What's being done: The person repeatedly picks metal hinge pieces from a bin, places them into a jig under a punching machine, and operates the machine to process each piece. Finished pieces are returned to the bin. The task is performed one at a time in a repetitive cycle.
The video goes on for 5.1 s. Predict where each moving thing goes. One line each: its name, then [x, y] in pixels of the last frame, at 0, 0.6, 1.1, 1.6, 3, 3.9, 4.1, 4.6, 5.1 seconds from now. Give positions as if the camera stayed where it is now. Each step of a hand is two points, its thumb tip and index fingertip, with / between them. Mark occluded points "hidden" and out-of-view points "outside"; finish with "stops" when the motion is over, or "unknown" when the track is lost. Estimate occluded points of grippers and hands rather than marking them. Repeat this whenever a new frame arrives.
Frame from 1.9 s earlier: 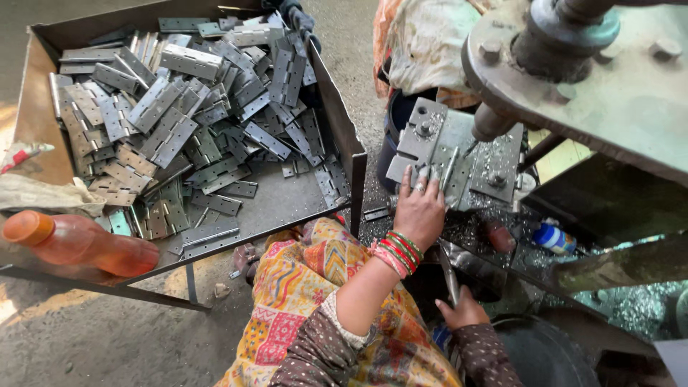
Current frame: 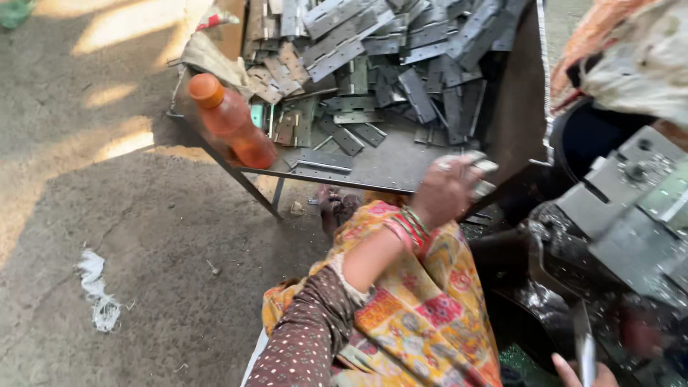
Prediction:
steel butt hinge: [353, 104] [348, 97] [413, 153] [661, 240] [665, 218] [677, 193] [682, 198] outside [663, 277]
metal machine lever handle: [585, 346] [579, 341] [573, 336] [563, 325] [555, 316] [535, 320] [548, 325] [541, 322] [589, 321]
left hand: [476, 186]/[488, 165] [343, 117]/[347, 101] [394, 150]/[392, 136] [615, 262]/[612, 225] [613, 238]/[608, 223] [619, 216]/[619, 205] [623, 218]/[624, 206] [632, 204]/[630, 196] [603, 280]/[609, 270]

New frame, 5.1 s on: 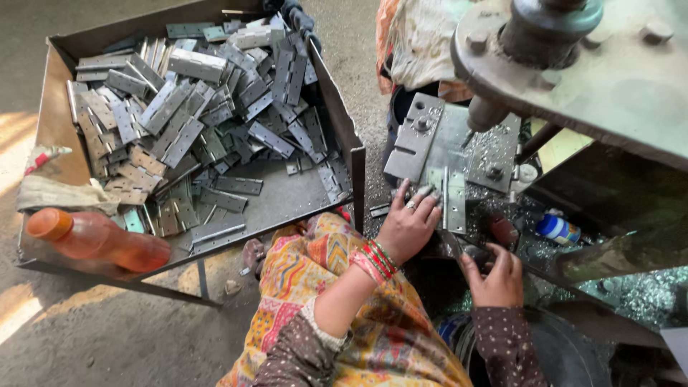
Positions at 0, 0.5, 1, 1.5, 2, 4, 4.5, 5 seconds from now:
steel butt hinge: [445, 199] [425, 164] [448, 168] [447, 158] [444, 150] hidden hidden [454, 111]
steel butt hinge: [239, 185] [239, 185] [239, 185] [239, 185] [239, 185] [230, 166] [268, 162] [268, 150]
metal machine lever handle: [458, 254] [455, 252] [461, 257] [449, 269] [445, 274] hidden hidden [482, 269]
left hand: [438, 219]/[438, 209] [440, 176]/[439, 162] [439, 194]/[435, 178] [437, 191]/[432, 180] [436, 175]/[431, 166] [244, 177]/[249, 164] [260, 163]/[259, 152] [256, 156]/[252, 138]
right hand: [465, 259]/[491, 249] [463, 262]/[483, 253] [459, 264]/[480, 255] [435, 293]/[459, 278] [434, 290]/[455, 285] unknown

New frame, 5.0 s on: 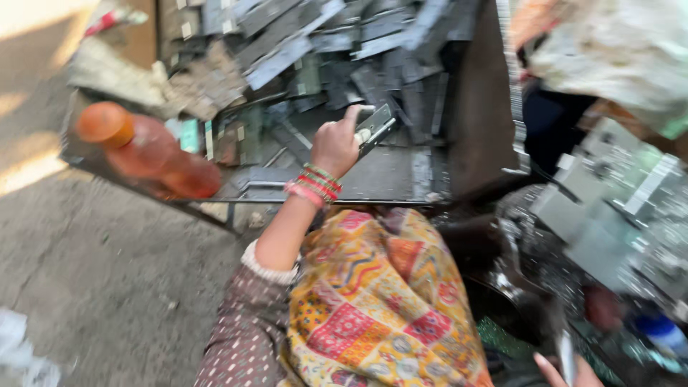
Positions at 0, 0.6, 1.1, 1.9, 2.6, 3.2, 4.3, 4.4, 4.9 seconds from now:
steel butt hinge: [374, 127] outside outside outside outside outside outside outside outside
metal machine lever handle: [565, 353] [544, 333] [533, 332] [541, 314] [531, 331] [524, 332] [572, 346] [584, 348] [575, 340]
left hand: [362, 133]/[366, 110] [603, 296]/[590, 259] [603, 260]/[600, 237] [596, 261]/[588, 243] [613, 242]/[604, 221] [605, 236]/[598, 224] [598, 286]/[599, 268] [601, 308]/[607, 293] [639, 273]/[643, 256]
right hand: [530, 354]/[549, 364] [524, 349]/[549, 348] [508, 349]/[525, 350] [516, 336]/[542, 344] [511, 339]/[532, 346] [507, 346]/[527, 353] [564, 352]/[591, 349] [576, 354]/[607, 351] [574, 353]/[604, 349]

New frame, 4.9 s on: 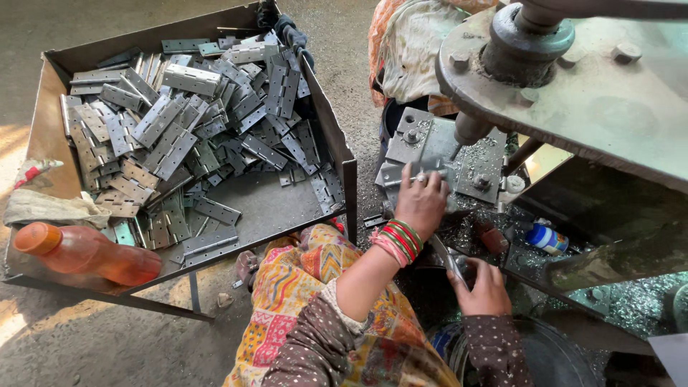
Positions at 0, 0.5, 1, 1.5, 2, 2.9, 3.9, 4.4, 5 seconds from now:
steel butt hinge: [417, 175] [440, 182] [437, 176] [437, 174] [434, 158] [439, 143] hidden hidden [435, 135]
steel butt hinge: [216, 211] [216, 211] [216, 211] [216, 211] [216, 211] [216, 211] [184, 201] [248, 200] [268, 177]
metal machine lever handle: [449, 263] [454, 264] [445, 279] [440, 284] [441, 282] [448, 267] [460, 273] [467, 276] [447, 274]
left hand: [444, 193]/[442, 181] [434, 211]/[424, 191] [429, 202]/[425, 183] [428, 199]/[424, 185] [428, 182]/[424, 170] [427, 179]/[425, 174] [228, 199]/[208, 195] [253, 211]/[249, 188] [270, 189]/[261, 190]
right hand: [450, 272]/[471, 261] [449, 275]/[467, 264] [432, 298]/[456, 281] [432, 299]/[453, 288] [431, 295]/[454, 290] [436, 292]/[462, 289] unknown

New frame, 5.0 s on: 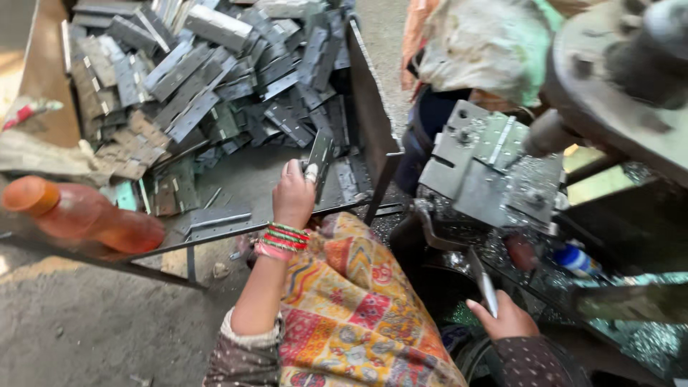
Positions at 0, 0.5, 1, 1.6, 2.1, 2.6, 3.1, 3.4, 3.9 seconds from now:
steel butt hinge: [319, 159] [517, 203] [517, 192] [509, 175] [520, 160] [526, 144] [522, 171] [536, 235] [514, 191]
metal machine lever handle: [485, 286] [481, 281] [476, 284] [470, 290] [479, 284] [481, 285] [483, 281] [488, 280] [485, 285]
left hand: [313, 170]/[302, 169] [484, 229]/[475, 193] [490, 212]/[481, 192] [483, 197]/[477, 186] [490, 188]/[487, 175] [492, 176]/[490, 168] [489, 200]/[488, 185] [492, 239]/[495, 230] [496, 203]/[489, 181]

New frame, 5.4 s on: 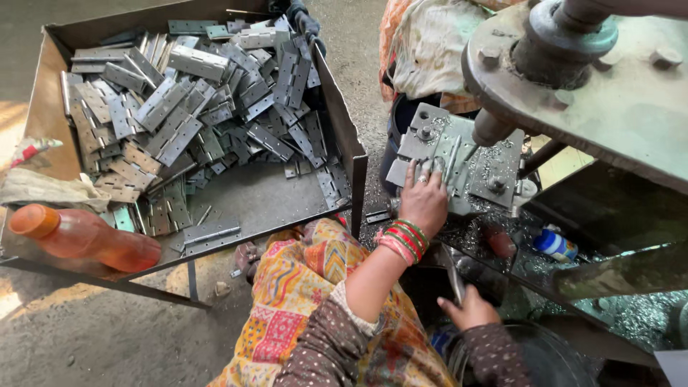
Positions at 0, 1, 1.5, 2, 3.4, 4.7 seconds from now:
steel butt hinge: [451, 163] [462, 137] hidden hidden [456, 127] [456, 127]
steel butt hinge: [212, 235] [212, 235] [212, 235] [218, 227] [408, 163] [447, 172]
left hand: [443, 188]/[440, 176] [447, 180]/[449, 167] [252, 218]/[255, 195] [195, 227]/[206, 218] [403, 168]/[389, 147] [445, 200]/[437, 180]
right hand: [441, 294]/[464, 290] [436, 305]/[455, 301] unknown

